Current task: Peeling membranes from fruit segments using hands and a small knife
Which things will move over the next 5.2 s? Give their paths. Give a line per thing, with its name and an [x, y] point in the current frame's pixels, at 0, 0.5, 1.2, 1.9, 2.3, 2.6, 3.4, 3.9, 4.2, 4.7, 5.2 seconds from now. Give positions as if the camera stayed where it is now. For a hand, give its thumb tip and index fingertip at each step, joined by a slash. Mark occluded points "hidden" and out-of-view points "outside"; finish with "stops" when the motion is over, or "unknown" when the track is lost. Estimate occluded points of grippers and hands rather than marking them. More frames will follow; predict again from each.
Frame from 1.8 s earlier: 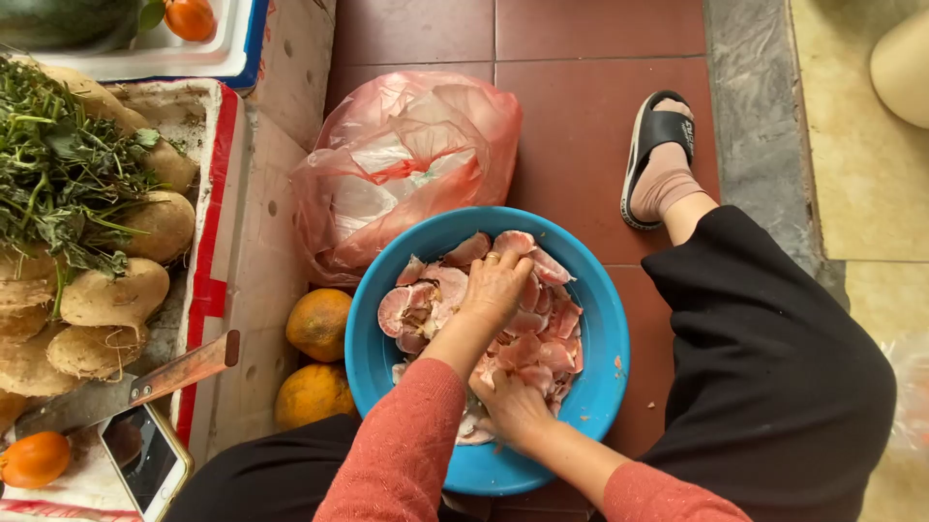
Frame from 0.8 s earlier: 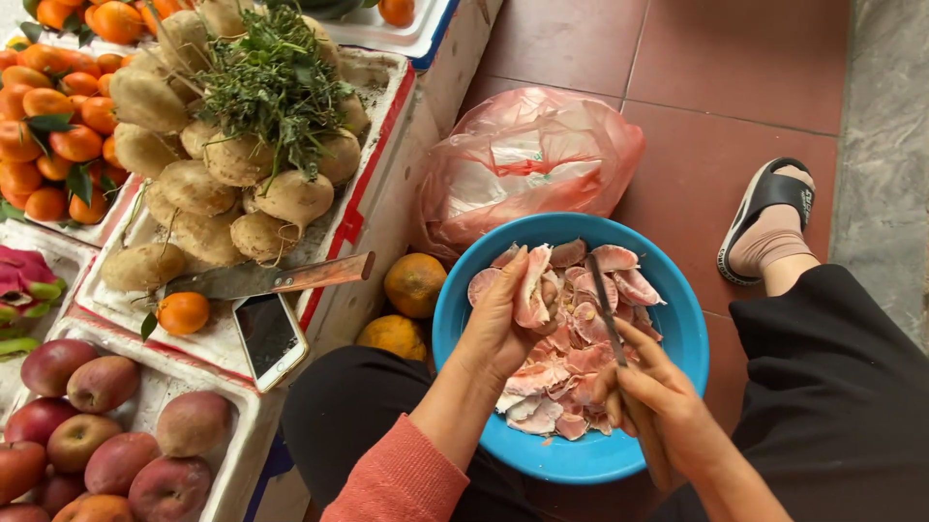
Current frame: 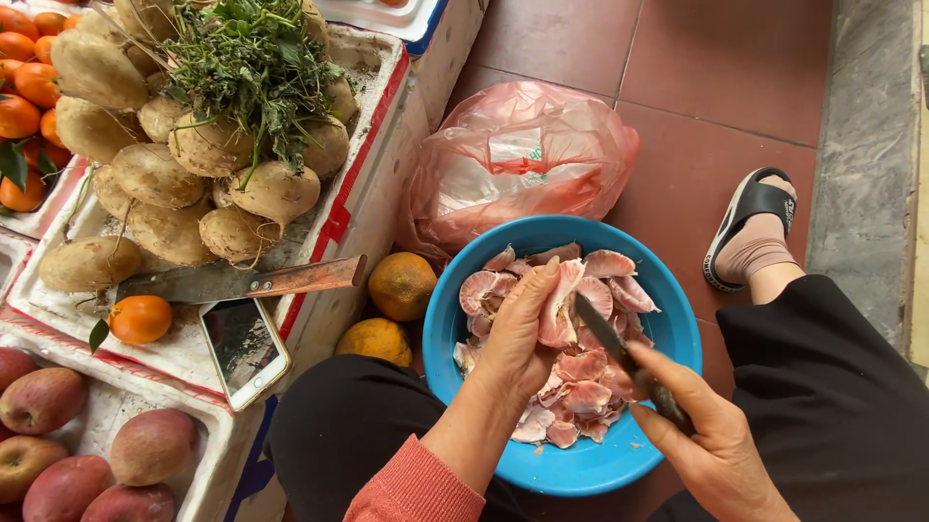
small wooden-handled knife: [642, 377] [625, 375] [595, 341] [623, 366] [596, 343] [606, 335] [608, 349] [611, 337] [653, 329] [619, 373] [589, 414]
pink pomelo segment: [560, 303] [571, 303] [581, 316] [570, 314] [572, 329] [573, 328] [575, 332] [569, 336] [577, 331] [580, 334] [571, 316]
left hand: [548, 269]/[561, 267] [566, 274]/[575, 277] [576, 291]/[583, 294] [562, 283]/[574, 287] [568, 288]/[578, 290] [570, 291]/[579, 290] [562, 287]/[572, 288] [568, 298]/[578, 293] [574, 296]/[582, 292] [575, 296]/[593, 297] [564, 284]/[577, 279]
right hand: [637, 425]/[631, 356] [621, 412]/[618, 338] [595, 374]/[589, 316] [622, 399]/[621, 310] [597, 376]/[589, 312] [608, 366]/[593, 308] [606, 383]/[604, 306] [614, 362]/[598, 304] [659, 316]/[635, 274] [569, 366]/[570, 365] [605, 340]/[594, 325]

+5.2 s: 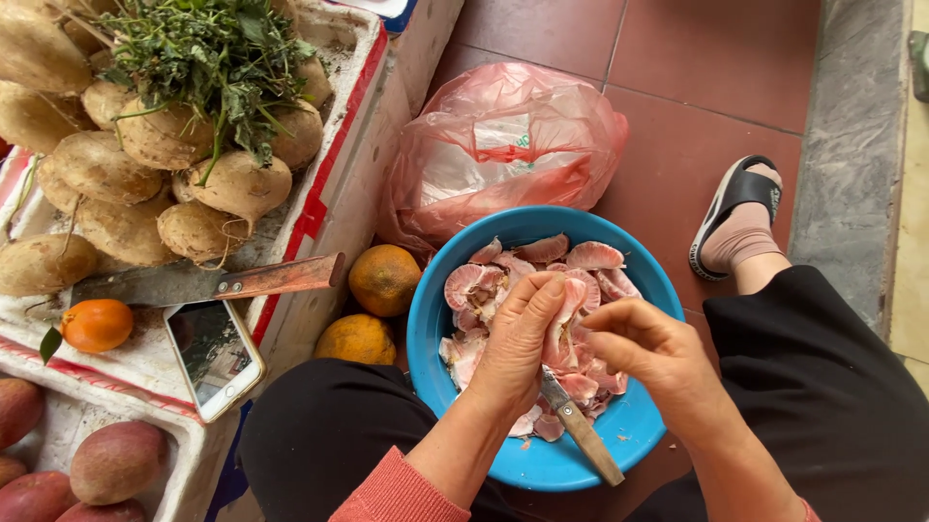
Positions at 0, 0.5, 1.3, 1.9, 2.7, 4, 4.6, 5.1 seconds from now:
pink pomelo segment: [562, 322] [567, 321] [573, 316] [581, 321] [565, 313] [520, 295] stops
left hand: [554, 289]/[568, 283] [563, 291]/[577, 288] [583, 303]/[582, 290] [604, 314]/[593, 296] [583, 307]/[576, 290] [521, 284]/[511, 269] [527, 287]/[516, 267] [488, 274]/[500, 267]
right hand: [598, 345]/[585, 330] [588, 340]/[578, 322] [584, 349]/[573, 347] [572, 349]/[569, 360] [572, 350]/[568, 345] [586, 319]/[579, 313] [562, 339]/[558, 333] [580, 335]/[562, 347]

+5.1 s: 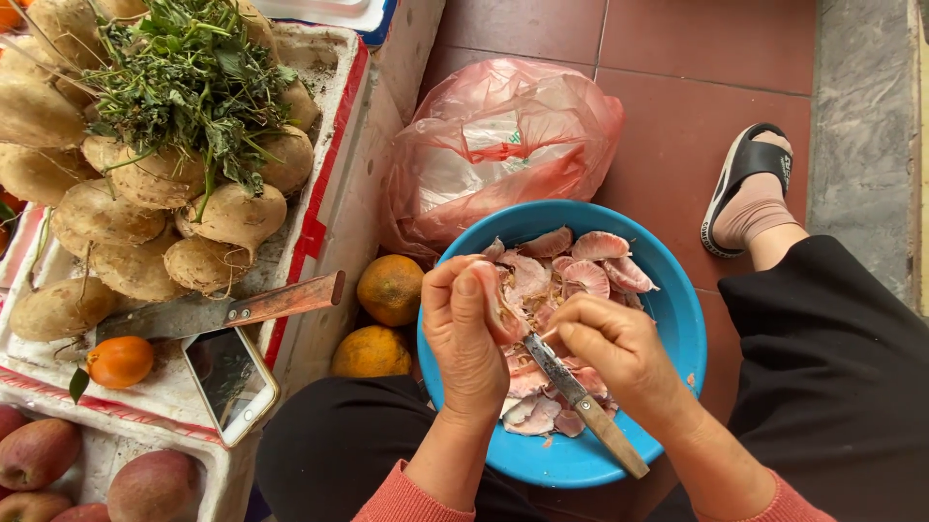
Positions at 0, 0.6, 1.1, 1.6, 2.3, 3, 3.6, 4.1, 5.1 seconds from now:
pink pomelo segment: [498, 302] [537, 321] [561, 332] [516, 317] [521, 305] [536, 314] [540, 317] [551, 300] [536, 302]
left hand: [463, 279]/[477, 270] [558, 322]/[544, 293] [580, 344]/[565, 307] [486, 291]/[496, 281] [487, 275]/[510, 272] [512, 277]/[528, 270] [517, 278]/[535, 276] [573, 304]/[567, 263] [519, 298]/[531, 263]
right hand: [568, 331]/[550, 345] [564, 351]/[560, 353] [566, 353]/[564, 354] [550, 359]/[545, 360] [569, 315]/[569, 321] [551, 306]/[541, 301] [565, 306]/[556, 301] [571, 302]/[559, 304] [552, 328]/[543, 328]

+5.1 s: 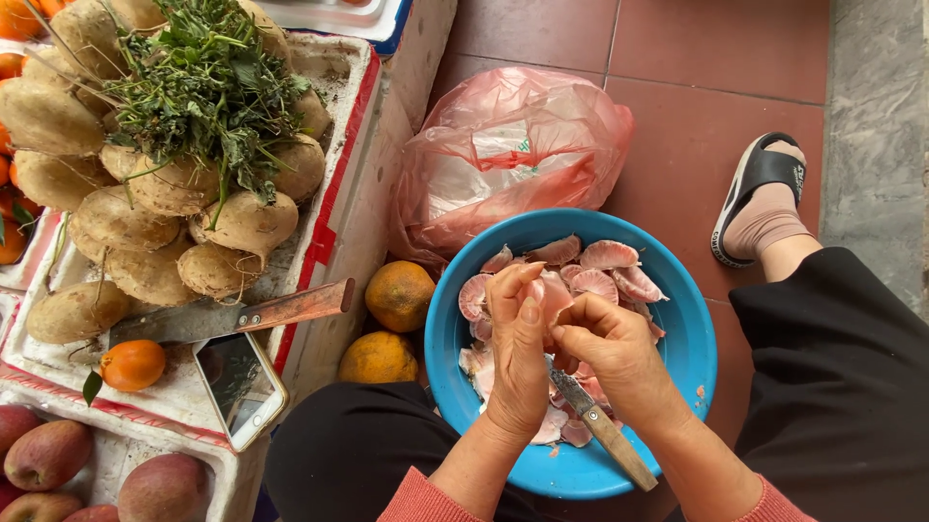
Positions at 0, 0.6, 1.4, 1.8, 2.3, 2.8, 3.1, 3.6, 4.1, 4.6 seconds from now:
pink pomelo segment: [546, 307] [536, 308] [546, 310] [557, 329] [556, 327] [528, 318] [535, 303] [578, 302] [579, 304] [581, 310]
left hand: [529, 303]/[541, 268] [498, 284]/[508, 259] [511, 282]/[519, 298] [551, 286]/[543, 321] [554, 295]/[544, 318] [514, 286]/[531, 279] [544, 298]/[535, 274] [560, 304]/[558, 270] [564, 299]/[561, 269] [564, 300]/[568, 273]
right hand: [561, 333]/[552, 333] [559, 333]/[558, 321] [595, 312]/[590, 308] [606, 265]/[594, 251] [592, 317]/[586, 310] [572, 368]/[591, 384] [563, 345]/[557, 327] [646, 277]/[630, 262] [602, 306]/[599, 287] [606, 307]/[598, 287]

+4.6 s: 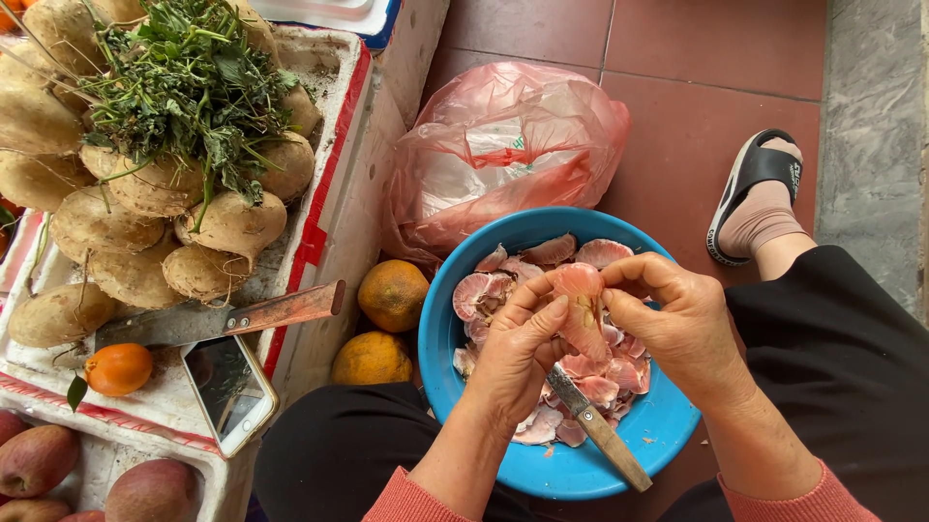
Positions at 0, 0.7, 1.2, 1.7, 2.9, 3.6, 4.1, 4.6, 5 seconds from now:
pink pomelo segment: [582, 307] [564, 305] [569, 307] [579, 315] [535, 309] [539, 310] [554, 315] [548, 318] [523, 313]
left hand: [564, 298]/[569, 270] [577, 310]/[564, 252] [583, 318]/[578, 277] [584, 320]/[595, 294] [514, 290]/[529, 261] [519, 276]/[525, 305] [558, 284]/[550, 318] [530, 284]/[551, 277] [494, 282]/[526, 270]
right hand: [607, 304]/[599, 284] [579, 317]/[573, 303] [589, 318]/[588, 303] [607, 324]/[605, 314] [554, 350]/[551, 346] [598, 288]/[591, 287] [604, 304]/[596, 207] [594, 276]/[605, 274] [644, 266]/[638, 272]

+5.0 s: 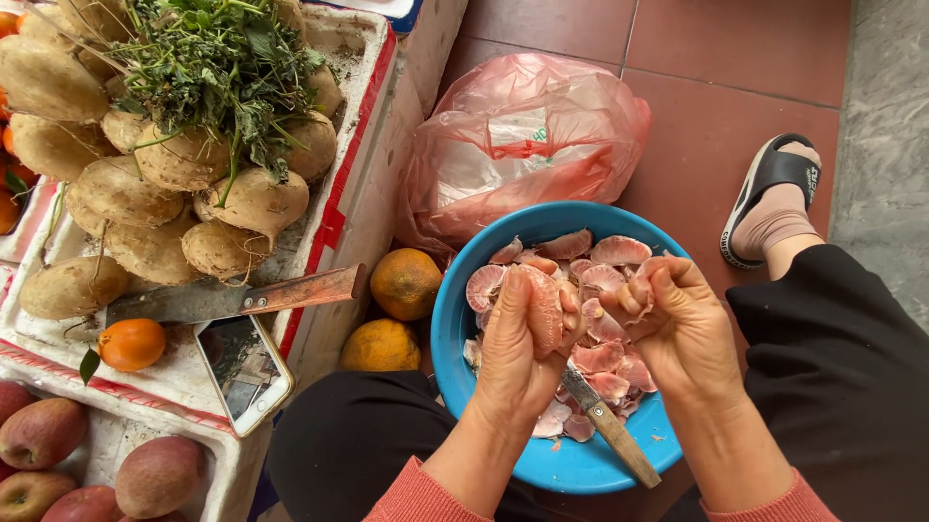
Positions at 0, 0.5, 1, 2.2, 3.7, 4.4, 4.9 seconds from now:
pink pomelo segment: [541, 309] [545, 298] [564, 301] [567, 311] [567, 303] stops
left hand: [514, 276]/[545, 266] [480, 270]/[542, 238] [548, 282]/[554, 244] [555, 286]/[555, 264] [555, 286]/[551, 252] [559, 283]/[556, 253] [550, 281]/[549, 254]
right hand: [664, 267]/[658, 273] [602, 344]/[605, 332] [576, 302]/[578, 287] [583, 297]/[585, 287] [583, 327]/[582, 316] [594, 333]/[594, 312] [591, 336]/[589, 317]

